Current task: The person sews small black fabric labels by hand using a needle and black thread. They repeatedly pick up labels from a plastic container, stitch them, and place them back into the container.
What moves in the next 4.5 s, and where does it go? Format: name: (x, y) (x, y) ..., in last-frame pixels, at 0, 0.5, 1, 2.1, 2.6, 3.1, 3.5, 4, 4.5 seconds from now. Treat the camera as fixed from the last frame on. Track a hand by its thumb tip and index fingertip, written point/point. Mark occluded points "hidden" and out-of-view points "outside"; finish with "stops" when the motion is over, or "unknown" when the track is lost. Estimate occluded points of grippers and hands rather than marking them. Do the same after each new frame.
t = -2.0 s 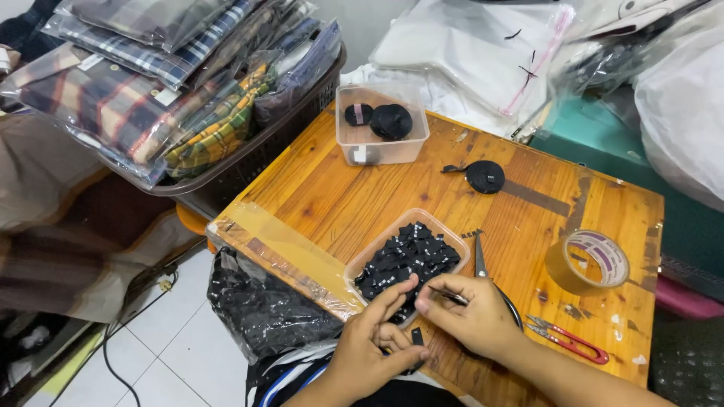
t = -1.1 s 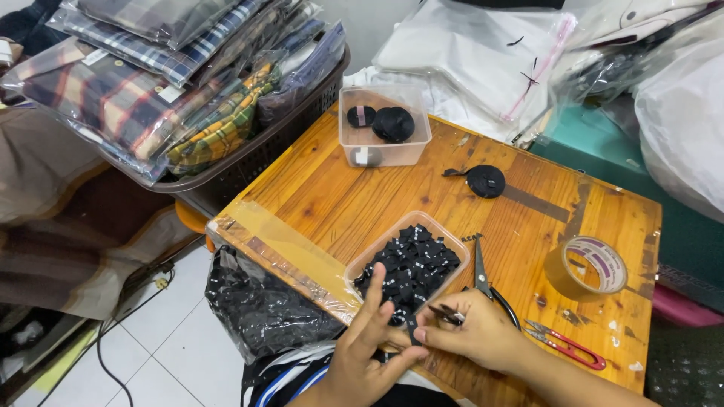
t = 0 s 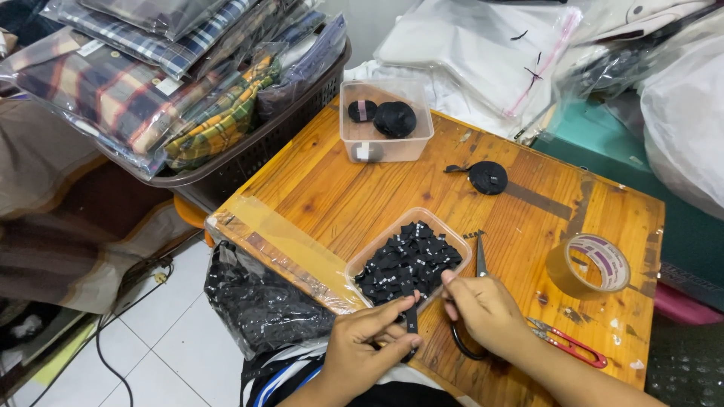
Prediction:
small dark thread snips: (436, 297) (429, 308) (430, 310) (430, 313) stops
right hand: (446, 274)/(454, 324) (429, 295)/(467, 327) (427, 295)/(467, 325) (430, 298)/(465, 329) (428, 299)/(463, 329) (431, 301)/(461, 330) stops

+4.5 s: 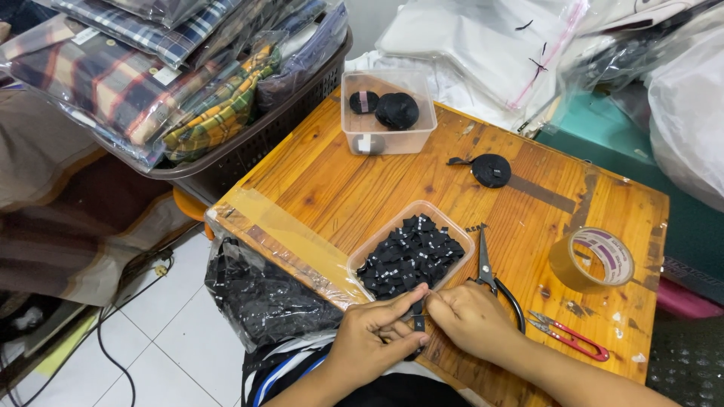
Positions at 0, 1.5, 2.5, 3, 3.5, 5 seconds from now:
small dark thread snips: (432, 312) (457, 297) (433, 301) (435, 304) stops
left hand: (428, 340)/(424, 289) (423, 336)/(409, 278) (425, 332)/(421, 290) stops
right hand: (431, 299)/(459, 327) (423, 307)/(423, 312) (437, 287)/(473, 320) (432, 289)/(469, 319) stops

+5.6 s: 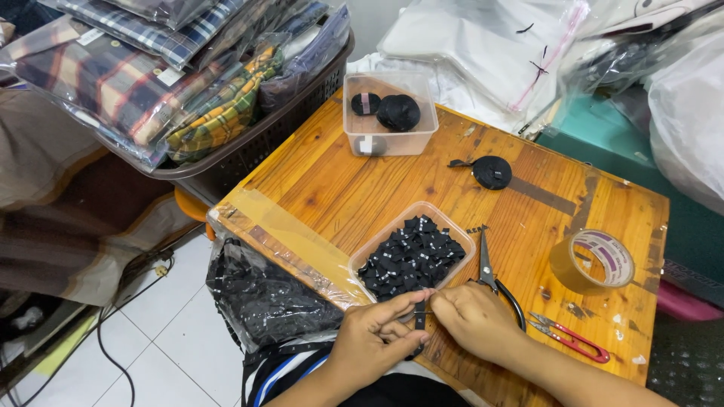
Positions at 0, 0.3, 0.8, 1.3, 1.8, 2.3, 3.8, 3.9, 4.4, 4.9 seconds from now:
small dark thread snips: (434, 310) (434, 312) (440, 295) (449, 293) (451, 305) (461, 296) (434, 308) stops
left hand: (430, 337)/(427, 292) (431, 340)/(427, 289) (428, 339)/(398, 262) (426, 340)/(396, 261) (425, 340)/(398, 274) (431, 345)/(429, 308) (430, 338)/(426, 296) stops
right hand: (439, 299)/(465, 320) (436, 298)/(464, 323) (442, 278)/(429, 310) (458, 274)/(421, 289) (417, 325)/(414, 327) (427, 303)/(425, 308) (432, 290)/(469, 326) stops

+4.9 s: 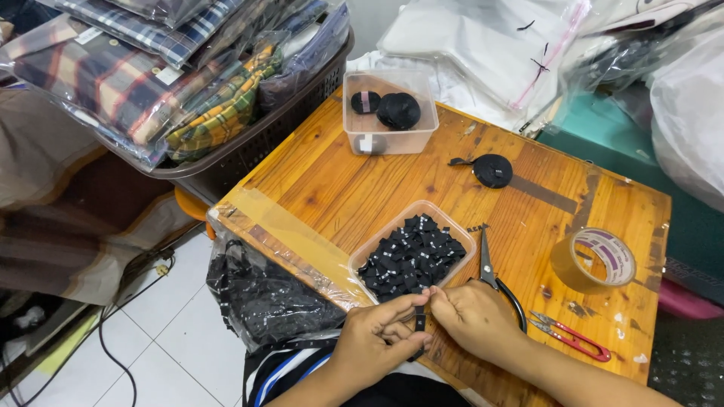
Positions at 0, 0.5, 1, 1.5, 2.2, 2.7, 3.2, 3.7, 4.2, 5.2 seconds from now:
small dark thread snips: (436, 310) (434, 300) (455, 290) (468, 287) (467, 293) (471, 291) (437, 306) stops
left hand: (431, 338)/(425, 297) (429, 333)/(415, 269) (429, 343)/(418, 270) (426, 338)/(396, 260) (431, 340)/(413, 288) (430, 336)/(427, 296) stops
right hand: (430, 291)/(467, 325) (440, 281)/(455, 325) (419, 295)/(420, 308) (430, 288)/(423, 288) (431, 299)/(429, 309) (483, 259)/(446, 304) (435, 290)/(471, 323) (435, 290)/(472, 320) (435, 291)/(467, 322) (433, 293)/(466, 325)

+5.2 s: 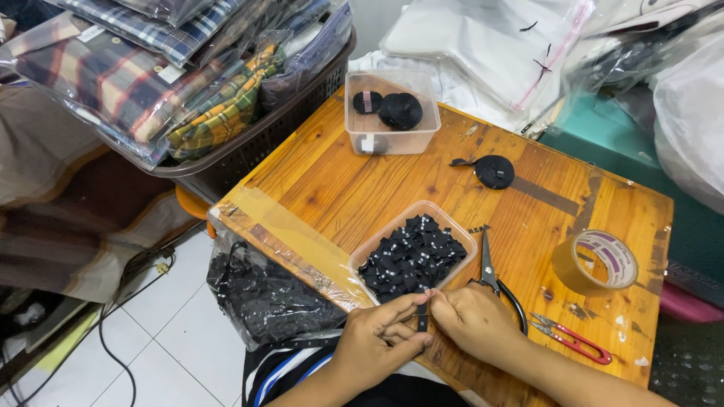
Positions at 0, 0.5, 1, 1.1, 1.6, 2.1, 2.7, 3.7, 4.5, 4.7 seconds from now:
small dark thread snips: (436, 311) (440, 291) (440, 301) (441, 312) (448, 301) (464, 300) (468, 296) (436, 310) stops
left hand: (429, 339)/(426, 297) (430, 334)/(418, 279) (426, 341)/(404, 286) (427, 344)/(405, 288) (425, 338)/(398, 274) (428, 340)/(412, 294) (427, 339)/(421, 296) (430, 338)/(424, 296) stops
right hand: (433, 293)/(466, 326) (451, 269)/(434, 293) (454, 276)/(422, 294) (450, 291)/(412, 294) (464, 285)/(421, 303) (427, 305)/(425, 313) (479, 260)/(460, 316) (433, 296)/(471, 327) stops

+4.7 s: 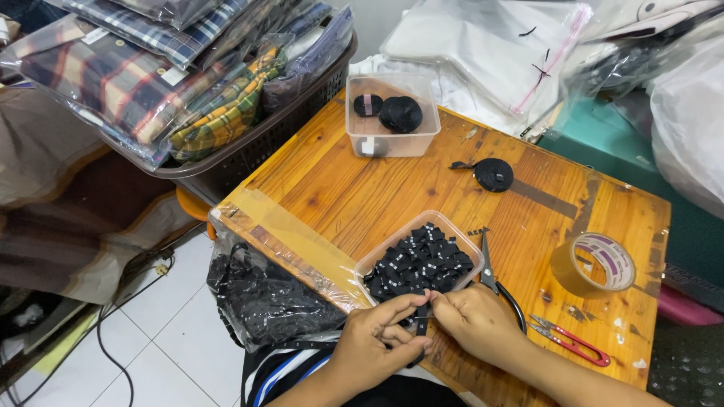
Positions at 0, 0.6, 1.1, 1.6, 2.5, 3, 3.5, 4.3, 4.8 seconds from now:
black fabric label strip: (421, 324) (419, 330) (424, 339) (420, 322) (423, 327) (417, 324) (418, 323) (414, 325) (418, 334)
small dark thread snips: (437, 314) (436, 306) (454, 298) (461, 306) (458, 292) (436, 308) (436, 311) (438, 303) (448, 298)
left hand: (430, 341)/(427, 300) (433, 344)/(424, 289) (435, 355)/(424, 276) (428, 334)/(391, 257) (433, 349)/(434, 310) (430, 342)/(425, 301) (429, 341)/(425, 300) (424, 342)/(414, 278) (429, 351)/(395, 266)
right hand: (433, 297)/(469, 327) (441, 285)/(456, 332) (423, 302)/(425, 309) (426, 308)/(421, 312) (441, 291)/(422, 292) (440, 297)/(473, 323) (434, 297)/(472, 327) (445, 282)/(452, 327) (424, 299)/(415, 295)

